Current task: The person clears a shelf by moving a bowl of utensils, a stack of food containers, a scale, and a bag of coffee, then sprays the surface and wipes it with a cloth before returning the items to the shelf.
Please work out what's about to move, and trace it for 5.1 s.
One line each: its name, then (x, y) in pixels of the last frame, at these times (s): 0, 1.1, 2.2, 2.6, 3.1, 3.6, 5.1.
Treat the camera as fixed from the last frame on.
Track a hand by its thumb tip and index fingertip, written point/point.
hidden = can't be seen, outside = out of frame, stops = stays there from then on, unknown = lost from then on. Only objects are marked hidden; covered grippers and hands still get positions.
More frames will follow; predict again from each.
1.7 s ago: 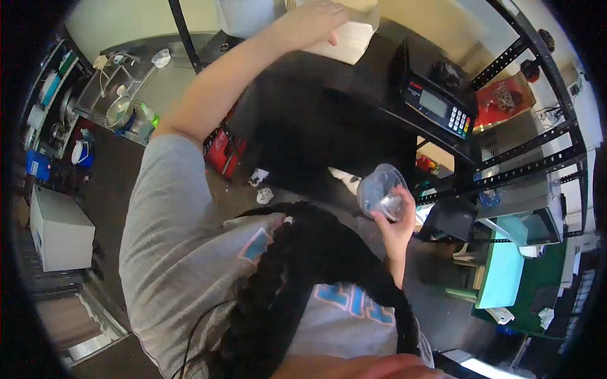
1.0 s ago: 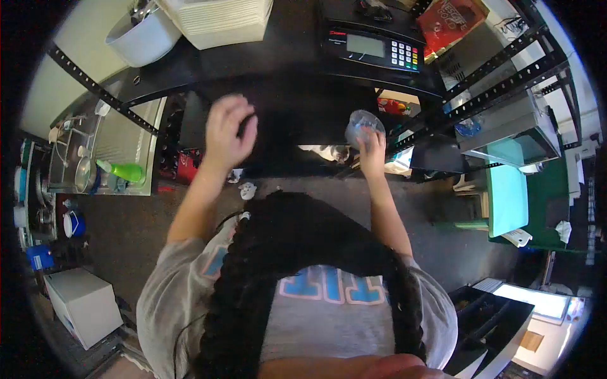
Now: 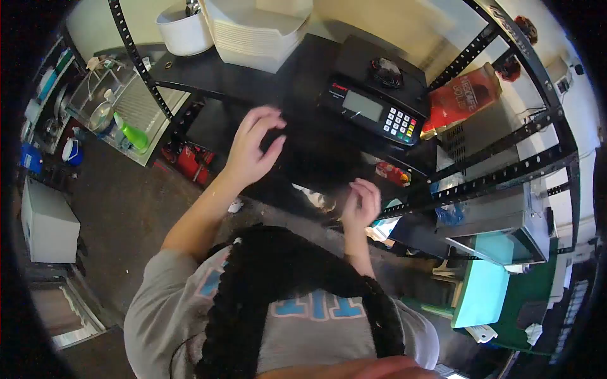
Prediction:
black digital scale: (378, 95) (378, 95) (378, 95) (378, 95) (351, 74) (356, 80) (343, 75)
red Nescafe Gold coffee bag: (460, 99) (460, 99) (451, 89) (333, 17) stops
left hand: (280, 136)/(282, 122) (311, 90)/(308, 53) (308, 91)/(312, 71) (309, 88)/(309, 61) (310, 90)/(309, 60) (310, 90)/(311, 66) (226, 209)/(228, 202)
right hand: (360, 185)/(359, 178) (451, 117)/(468, 122) (468, 101)/(470, 94) (418, 120)/(436, 109) (388, 120)/(405, 109) (385, 126)/(402, 114) (368, 241)/(389, 245)

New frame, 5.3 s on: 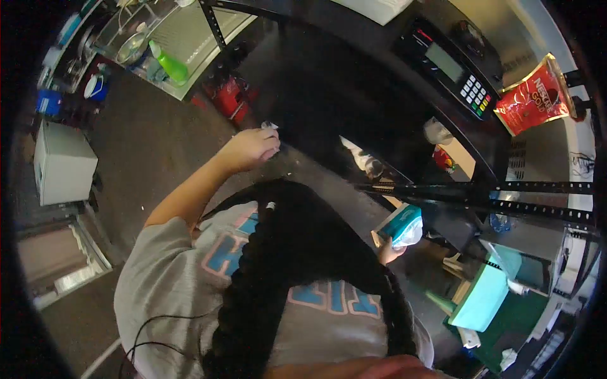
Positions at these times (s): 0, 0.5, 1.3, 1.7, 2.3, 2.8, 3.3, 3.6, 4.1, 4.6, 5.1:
teal and white tissue pack: (400, 226) (318, 174) (342, 179) (333, 182) (441, 228) (467, 135) outside outside outside outside outside
green spray bottle: (170, 64) (170, 64) (170, 64) (176, 71) (186, 94) (178, 130) (166, 135) (167, 128) (174, 123) (220, 116) (285, 122)
left hand: (270, 150)/(274, 144) (244, 141)/(256, 124) (170, 57)/(147, 48) (174, 49)/(167, 48) (181, 69)/(185, 64) (173, 105)/(174, 96) (163, 113)/(162, 102) (167, 109)/(167, 99) (176, 105)/(178, 96) (231, 87)/(234, 82) (314, 96)/(309, 94)
right hand: (389, 233)/(405, 239) (309, 205)/(338, 192) (327, 211)/(352, 205) (318, 211)/(349, 213) (413, 267)/(448, 257) (466, 202)/(492, 168) unknown

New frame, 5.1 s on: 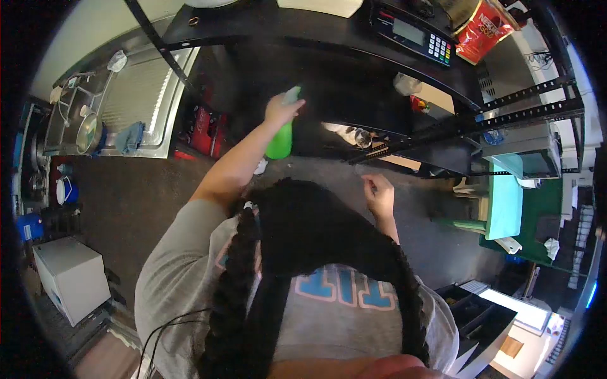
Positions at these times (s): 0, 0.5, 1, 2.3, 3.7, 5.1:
green spray bottle: (282, 133) (336, 135) (332, 114) (246, 100) (223, 172) (167, 180)
blue cloth: (129, 137) (129, 137) (129, 137) (129, 137) (129, 137) (260, 83)
left hand: (302, 99)/(295, 98) (361, 103)/(351, 104) (340, 76)/(332, 81) (269, 64)/(263, 66) (228, 167)/(220, 163) (162, 168)/(159, 169)
right hand: (367, 178)/(365, 175) (401, 155)/(400, 152) (400, 145)/(398, 142) (387, 163)/(386, 161) (268, 141)/(264, 141) (265, 89)/(265, 74)

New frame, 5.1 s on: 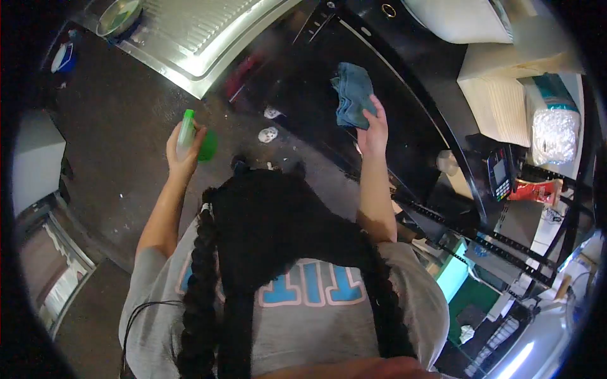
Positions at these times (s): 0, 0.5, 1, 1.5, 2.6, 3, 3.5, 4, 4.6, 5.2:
green spray bottle: (196, 139) (195, 172) (189, 185) (189, 190) (235, 175) (246, 190) (239, 187) (246, 184) (267, 192) (272, 185)
blue cloth: (353, 95) (363, 88) (312, 75) (328, 43) (419, 179) (365, 91) (426, 140) (391, 98) (427, 175) (426, 175)
left hand: (202, 127)/(197, 126) (198, 162)/(193, 159) (187, 176)/(182, 174) (191, 182)/(186, 180) (239, 167)/(236, 162) (250, 181)/(245, 176) (245, 179)/(239, 175) (251, 179)/(247, 173) (271, 186)/(267, 179) (278, 178)/(274, 171)
right hand: (360, 111)/(368, 95) (356, 84)/(369, 73) (309, 86)/(318, 67) (321, 35)/(328, 27) (413, 170)/(425, 165) (353, 87)/(363, 75) (415, 127)/(423, 131) (383, 94)/(385, 85) (417, 164)/(429, 162) (413, 160)/(426, 160)

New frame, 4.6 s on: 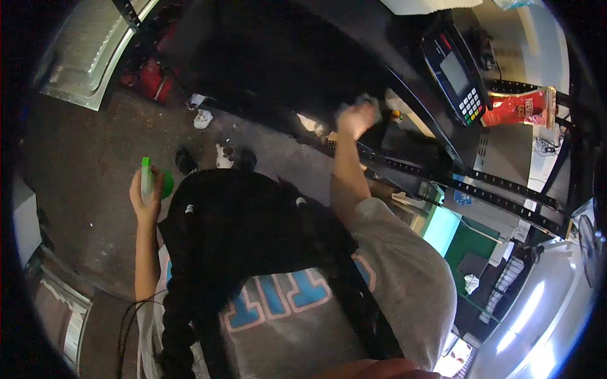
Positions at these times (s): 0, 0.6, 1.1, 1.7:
clear plastic container: (394, 99) (394, 99) (397, 96) (199, 4)
green spray bottle: (156, 181) (152, 173) (135, 174) (108, 207)
blue cloth: (360, 111) (356, 110) (297, 78) (297, 78)
left hand: (158, 173)/(153, 167) (155, 162)/(151, 156) (141, 170)/(131, 160) (113, 200)/(106, 195)
right hand: (353, 104)/(368, 99) (345, 100)/(363, 97) (387, 95)/(398, 99) (214, 10)/(215, 6)

